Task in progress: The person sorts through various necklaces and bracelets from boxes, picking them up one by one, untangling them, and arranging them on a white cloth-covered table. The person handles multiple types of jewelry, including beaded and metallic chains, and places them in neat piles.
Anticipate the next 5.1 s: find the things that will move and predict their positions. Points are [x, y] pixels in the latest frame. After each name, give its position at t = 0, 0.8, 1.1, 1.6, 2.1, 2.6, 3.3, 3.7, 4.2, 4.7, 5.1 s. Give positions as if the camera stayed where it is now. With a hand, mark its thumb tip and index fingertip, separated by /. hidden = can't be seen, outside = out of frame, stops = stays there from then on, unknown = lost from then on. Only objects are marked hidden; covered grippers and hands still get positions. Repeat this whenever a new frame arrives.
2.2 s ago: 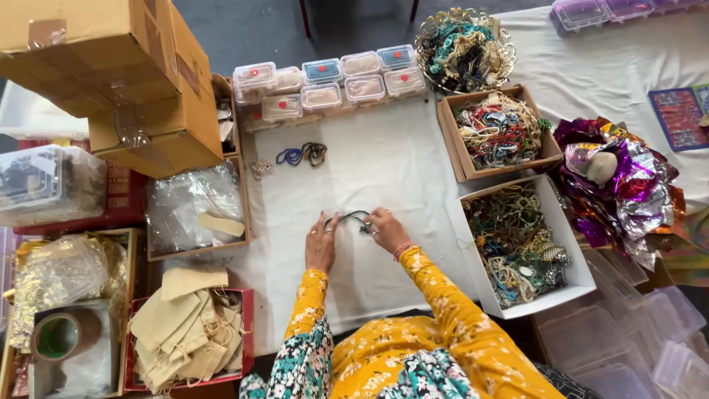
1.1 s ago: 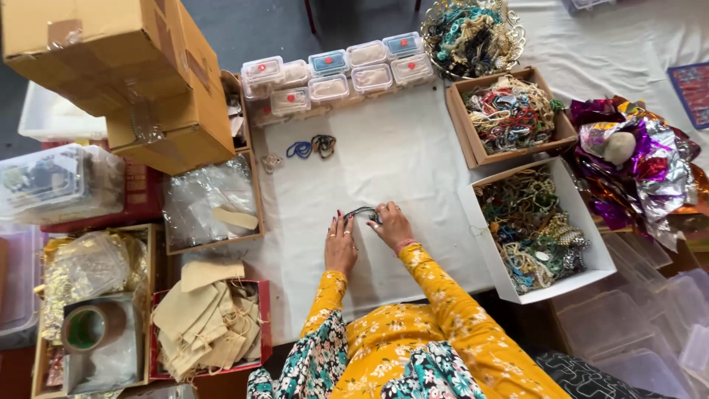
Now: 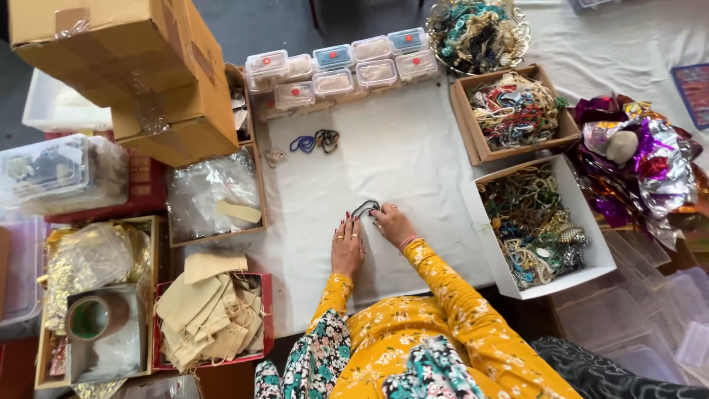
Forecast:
black beaded necklace: [364, 207] [368, 210] [365, 214] [363, 214] [365, 213] [365, 213] [367, 212] [368, 214] [367, 210] [320, 182] [283, 173]
left hand: [360, 242]/[356, 219] [363, 244]/[355, 221] [365, 246]/[354, 222] [367, 249]/[357, 225] [376, 253]/[364, 225] [380, 248]/[367, 222] [369, 226]/[360, 200] [374, 229]/[357, 205] [388, 229]/[372, 203] [355, 195]/[325, 174] [319, 184]/[287, 162]
right hand: [374, 224]/[371, 215] [378, 227]/[372, 211] [373, 222]/[375, 208] [363, 225]/[368, 207] [368, 209]/[380, 206] [380, 215]/[383, 208] [376, 215]/[374, 208] [376, 214]/[377, 209] [379, 214]/[377, 211] [405, 212]/[405, 196] [357, 182]/[363, 154]

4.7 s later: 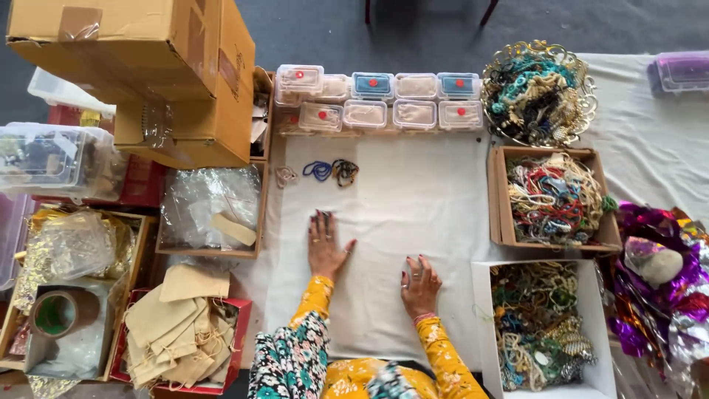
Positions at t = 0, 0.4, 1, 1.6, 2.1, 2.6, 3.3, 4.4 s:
black beaded necklace: [322, 219] [286, 201] [279, 198] [281, 195] [285, 195] [289, 196] [275, 206] [275, 206]
black and gold beaded necklace: [345, 172] [345, 172] [355, 161] [356, 159] [356, 159] [360, 161] [343, 165] [343, 165]
left hand: [357, 241]/[330, 212] [322, 218]/[292, 189] [315, 211]/[285, 184] [314, 208]/[285, 180] [316, 212]/[292, 184] [319, 210]/[287, 183] [321, 279]/[298, 255] [172, 362]/[153, 343]
right hand: [404, 274]/[409, 258] [362, 228]/[376, 201] [338, 192]/[350, 159] [300, 196]/[309, 162] [275, 206]/[276, 173] [324, 176]/[352, 152] [363, 296]/[374, 262] [369, 322]/[382, 295]

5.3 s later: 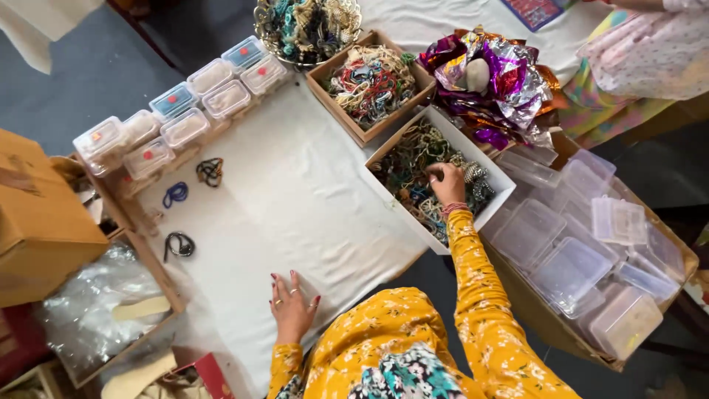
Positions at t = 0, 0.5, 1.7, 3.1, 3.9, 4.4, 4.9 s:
thick silver chain necklace: [479, 190] [479, 190] [464, 186] [276, 237] [282, 247] [271, 243] [272, 230]
left hand: [318, 300]/[292, 273] [315, 294]/[298, 276] [304, 301]/[278, 271] [256, 257]/[233, 262] [247, 262]/[234, 248] [223, 285]/[206, 272] [256, 264]/[244, 271]
right hand: [428, 180]/[429, 171] [398, 192]/[399, 175] [473, 188]/[478, 182] [307, 223]/[298, 212] [299, 248]/[286, 232] [300, 228]/[292, 217] [292, 236]/[294, 228]

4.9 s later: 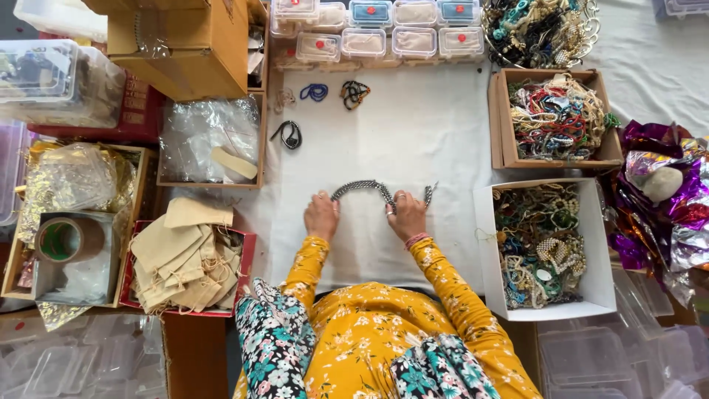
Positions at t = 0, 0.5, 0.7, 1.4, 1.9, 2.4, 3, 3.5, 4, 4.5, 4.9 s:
thick silver chain necklace: [373, 185] [378, 195] [378, 195] [363, 207] [364, 206] [366, 210] [365, 207] [361, 212] [363, 214] [366, 212] [367, 209]
left hand: [337, 200]/[324, 198] [364, 209]/[354, 206] [367, 218]/[359, 214] [310, 206]/[310, 201] [301, 213]/[292, 204] [316, 196]/[311, 189] [345, 202]/[343, 180] [342, 201]/[326, 184] [323, 204]/[334, 192] [357, 212]/[354, 192] [363, 224]/[364, 214]
right hand: [387, 204]/[395, 199] [389, 215]/[395, 206] [381, 229]/[389, 216] [416, 215]/[417, 212] [426, 216]/[426, 204] [427, 202]/[432, 195] [391, 187]/[392, 172] [389, 203]/[395, 191] [400, 201]/[408, 204] [386, 209]/[385, 198] [394, 207]/[398, 197]

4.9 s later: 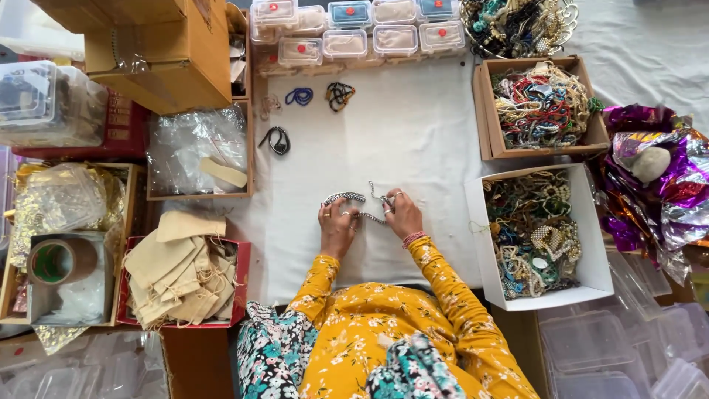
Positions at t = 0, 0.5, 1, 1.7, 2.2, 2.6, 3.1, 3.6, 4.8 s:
thick silver chain necklace: [359, 208] [348, 216] [341, 213] [350, 209] [345, 212] [351, 210] [358, 217] [361, 214] [358, 211]
left hand: [356, 224]/[356, 214] [328, 240]/[331, 240] [329, 224]/[320, 205] [346, 230]/[330, 205] [361, 250]/[353, 223] [351, 229]/[345, 212] [347, 225]/[359, 198] [360, 213]/[339, 190] [358, 224]/[336, 195]
right hand: [386, 205]/[389, 195] [374, 222]/[369, 202] [356, 232]/[345, 215] [358, 229]/[346, 218] [367, 209]/[356, 194] [375, 247]/[373, 234] [372, 257]/[364, 241] [372, 246]/[367, 225] [376, 241]/[369, 224]

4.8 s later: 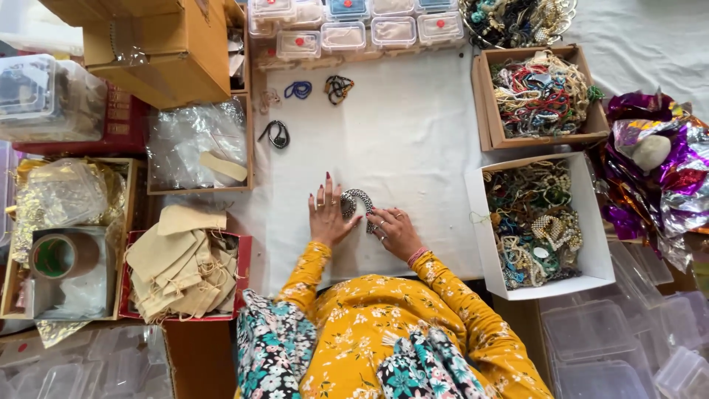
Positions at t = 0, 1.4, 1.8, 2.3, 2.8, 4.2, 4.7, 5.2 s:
thick silver chain necklace: [358, 203] [359, 198] [363, 196] [355, 201] [355, 202] [357, 200] [366, 167] [367, 130]
left hand: [359, 215]/[335, 186] [349, 206]/[345, 188] [355, 198]/[337, 188] [340, 193]/[324, 183] [350, 213]/[346, 197] [335, 220]/[319, 202] stops
right hand: [376, 232]/[369, 215] [368, 228]/[370, 205] [375, 221]/[378, 197] [367, 233]/[368, 210] [363, 233]/[362, 214] [346, 221]/[342, 196] [364, 180]/[357, 156] [355, 132]/[361, 111]

